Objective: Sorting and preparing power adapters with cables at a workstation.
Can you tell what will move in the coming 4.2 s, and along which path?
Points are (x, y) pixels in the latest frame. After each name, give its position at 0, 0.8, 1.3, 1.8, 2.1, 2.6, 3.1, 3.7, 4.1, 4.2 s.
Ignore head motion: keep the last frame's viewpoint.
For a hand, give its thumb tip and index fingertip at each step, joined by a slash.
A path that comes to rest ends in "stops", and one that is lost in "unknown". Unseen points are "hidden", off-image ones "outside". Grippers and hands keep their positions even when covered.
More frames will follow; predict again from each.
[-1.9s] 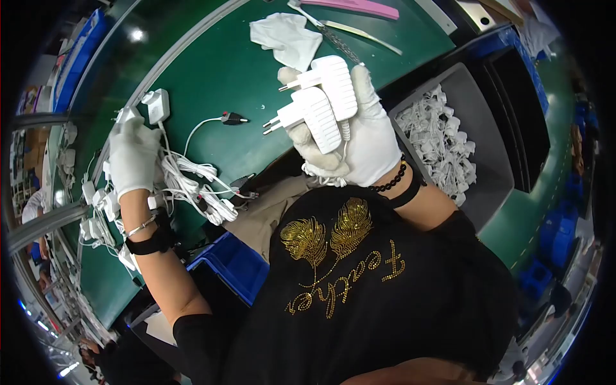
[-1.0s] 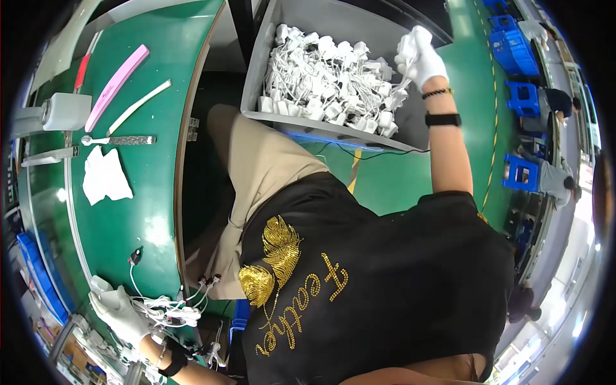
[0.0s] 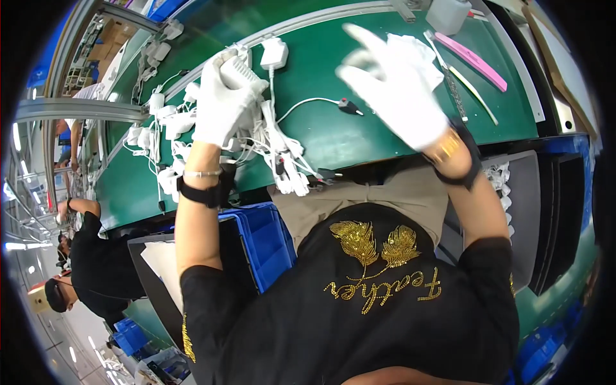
white power adapter with cable: (241, 75) (230, 120) (285, 130) (341, 160) (322, 150) (320, 145) (403, 116) (408, 134) (400, 143) (398, 143)
white power adapter with cable: hidden (298, 74) (351, 71) (381, 147) (384, 147) (369, 150) (376, 116) (431, 112) (424, 122) (422, 123)
white power adapter with cable: (274, 53) (274, 53) (274, 53) (274, 53) (274, 53) (274, 53) (274, 53) (208, 3) (325, 83) (326, 83)
left hand: (264, 87)/(233, 57) (241, 131)/(207, 96) (312, 154)/(270, 100) (359, 182)/(335, 132) (331, 150)/(328, 127) (286, 112)/(322, 122) (344, 98)/(325, 58) (230, 2)/(222, 2) (330, 72)/(307, 33) (365, 96)/(346, 49)
right hand: (353, 74)/(361, 33) (285, 75)/(299, 38) (336, 77)/(343, 54) (372, 168)/(383, 115) (374, 170)/(384, 120) (361, 166)/(376, 122) (401, 130)/(386, 93) (455, 108)/(391, 90) (448, 116)/(378, 108) (446, 118)/(377, 108)

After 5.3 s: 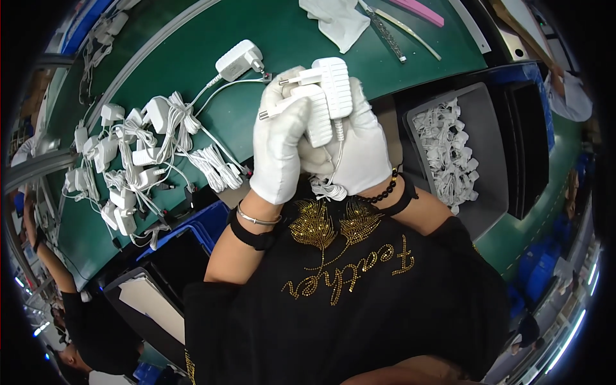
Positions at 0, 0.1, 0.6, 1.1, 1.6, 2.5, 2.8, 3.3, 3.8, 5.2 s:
white power adapter with cable: (314, 116) (309, 117) (316, 119) (325, 119) (345, 118) (547, 208) (502, 191) hidden hidden hidden
white power adapter with cable: (333, 87) (330, 89) (333, 90) (345, 92) (368, 92) (552, 210) (514, 190) hidden hidden hidden
white power adapter with cable: (239, 60) (239, 60) (239, 60) (239, 60) (239, 60) (239, 60) (239, 60) (239, 60) (232, 61) (309, 108)
white power adapter with cable: (159, 114) (159, 114) (159, 114) (159, 114) (159, 114) (159, 114) (159, 114) (159, 114) (157, 109) (268, 122)
left hand: (296, 96)/(295, 67) (266, 97)/(292, 72) (280, 96)/(294, 73) (291, 84)/(306, 74) (317, 93)/(318, 73) (258, 76)/(259, 61) (249, 75)/(250, 63) (196, 119)/(193, 103) (166, 102)/(152, 94) (294, 146)/(245, 96)
right hand: (353, 84)/(298, 87) (353, 85)/(295, 90) (361, 81)/(300, 87) (371, 84)/(311, 87) (388, 91)/(338, 85) (570, 228)/(569, 189) (518, 199)/(516, 189) (484, 175)/(492, 177) (253, 77)/(243, 50) (306, 142)/(304, 78)

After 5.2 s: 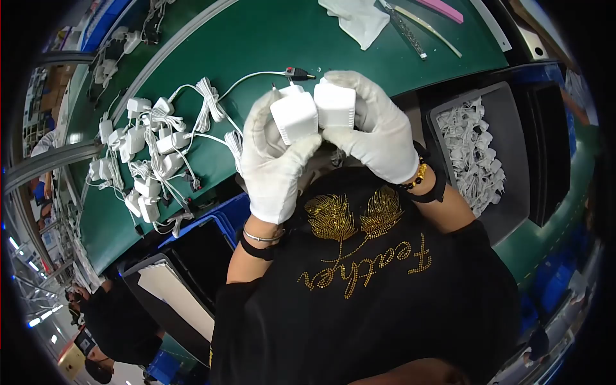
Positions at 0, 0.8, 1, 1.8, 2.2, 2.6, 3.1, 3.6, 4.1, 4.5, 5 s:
white power adapter with cable: (335, 104) hidden hidden (367, 85) (354, 81) (345, 30) (328, 46) (326, 49) (350, 25) (558, 162) (532, 172)
white power adapter with cable: (295, 116) hidden hidden (324, 102) (313, 103) (247, 29) (344, 34) (342, 34) (337, 44) (552, 158) (518, 171)
white power adapter with cable: hidden hidden hidden hidden hidden outside outside outside (231, 27) (234, 64) (234, 64)
white power adapter with cable: hidden hidden hidden hidden hidden outside outside outside outside (238, 22) (238, 22)
white power adapter with cable: hidden hidden hidden hidden hidden hidden hidden outside (201, 2) (204, 20) (204, 20)
white power adapter with cable: hidden hidden hidden hidden hidden hidden hidden outside (194, 24) (210, 47) (210, 47)
left hand: (319, 141)/(271, 91) (428, 102)/(426, 70) (456, 108)/(455, 81) (359, 114)/(279, 46) (351, 120)/(285, 47) (327, 37)/outside outside outside (190, 61)/(183, 53) (186, 95)/(181, 67) (74, 157)/(86, 115)
right hand: (330, 137)/(329, 74) (338, 94)/(358, 70) (330, 69)/(348, 64) (353, 118)/(390, 41) (342, 132)/(332, 81) (328, 59)/(347, 0) (346, 37)/(322, 27) (349, 37)/(326, 27) (379, 27)/(321, 32) unknown

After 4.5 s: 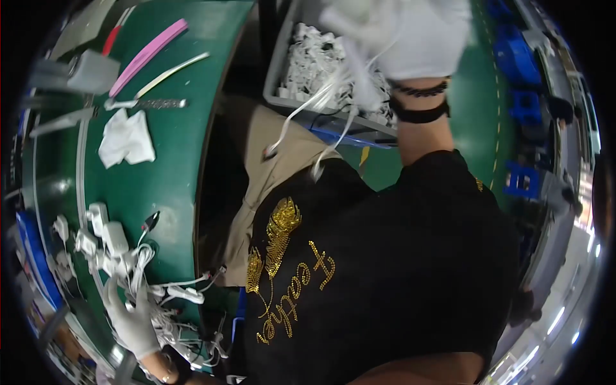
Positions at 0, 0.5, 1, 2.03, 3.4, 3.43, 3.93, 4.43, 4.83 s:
white power adapter with cable: (354, 14) (398, 23) hidden hidden hidden hidden hidden hidden hidden
white power adapter with cable: (346, 21) (387, 38) hidden hidden hidden hidden hidden hidden hidden
white power adapter with cable: (98, 218) (98, 218) (98, 218) (111, 199) (183, 218) (183, 218) (167, 221) (113, 235) (117, 195)
white power adapter with cable: hidden hidden hidden hidden (174, 261) (174, 261) (159, 290) (121, 270) (116, 227)
left hand: (133, 289)/(113, 279) outside/(109, 365) outside unknown
right hand: outside (395, 17)/(383, 22) (321, 16)/(321, 12) (103, 256)/(77, 237) (201, 231)/(146, 206) (203, 232)/(147, 209) (171, 251)/(125, 221) (121, 272)/(89, 241) (101, 195)/(102, 214)

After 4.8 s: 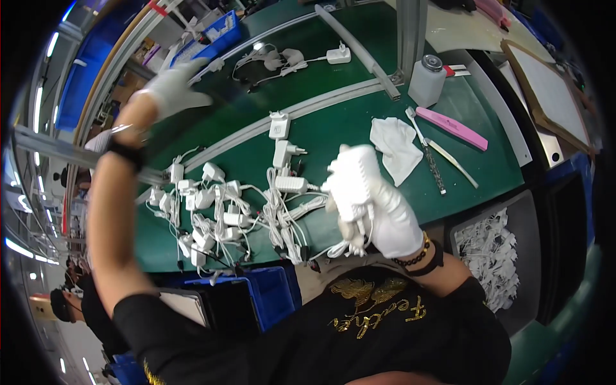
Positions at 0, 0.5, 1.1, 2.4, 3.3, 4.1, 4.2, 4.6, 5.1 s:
white power adapter with cable: (362, 169) (375, 165) (396, 191) (527, 234) hidden hidden hidden hidden hidden
white power adapter with cable: (348, 188) (364, 183) (381, 212) (522, 241) hidden hidden hidden hidden hidden
white power adapter with cable: (338, 56) (338, 56) (318, 62) (360, 102) (338, 110) (325, 208) (335, 213) (359, 221) (359, 223)
white power adapter with cable: (293, 57) (293, 57) (293, 57) (293, 57) (302, 64) (261, 224) (289, 227) (310, 236) (315, 235)
white power adapter with cable: hidden hidden hidden (275, 134) (255, 147) stops
left hand: (198, 100)/(201, 63) (261, 75)/(263, 64) (245, 89)/(245, 92) (281, 195)/(271, 168) (309, 68)/(304, 56) (276, 239)/(250, 189) (305, 242)/(277, 196) (326, 252)/(299, 203) (332, 254)/(303, 203)
right hand: (383, 174)/(340, 159) (400, 161)/(360, 166) (418, 182)/(372, 186) (519, 216)/(522, 216) (336, 101)/(348, 87) (318, 240)/(323, 172) (330, 244)/(334, 180) (354, 249)/(352, 196) (357, 250)/(358, 197)

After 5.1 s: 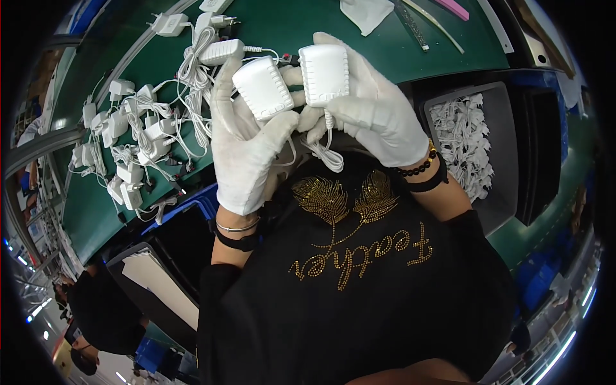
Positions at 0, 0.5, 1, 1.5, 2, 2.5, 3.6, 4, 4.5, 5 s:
white power adapter with cable: (324, 74) (323, 78) (327, 65) (323, 64) (333, 77) (284, 56) (336, 24) (304, 43) (310, 44) (300, 54)
white power adapter with cable: (263, 89) (267, 85) (283, 72) (278, 72) (276, 97) (292, 91) (307, 59) (292, 77) (301, 83) (297, 92)
white power adapter with cable: (170, 25) (170, 25) (170, 25) (170, 25) (170, 25) (170, 25) (172, 27) (166, 40) stops
left hand: (295, 113)/(239, 57) (296, 100)/(246, 55) (304, 79)/(265, 46) (322, 83)/(272, 41) (322, 111)/(258, 54) (301, 102)/(267, 38) (180, 22)/(173, 18) (259, 52)/(261, 43) (219, 56)/(241, 76) (253, 67)/(246, 66)
right hand: (333, 101)/(318, 40) (321, 111)/(320, 49) (327, 97)/(330, 41) (320, 102)/(329, 33) (324, 112)/(323, 43) (280, 119)/(289, 38) (372, 3)/(270, 20) (333, 24)/(262, 51) (334, 27)/(260, 47) (318, 32)/(257, 53)

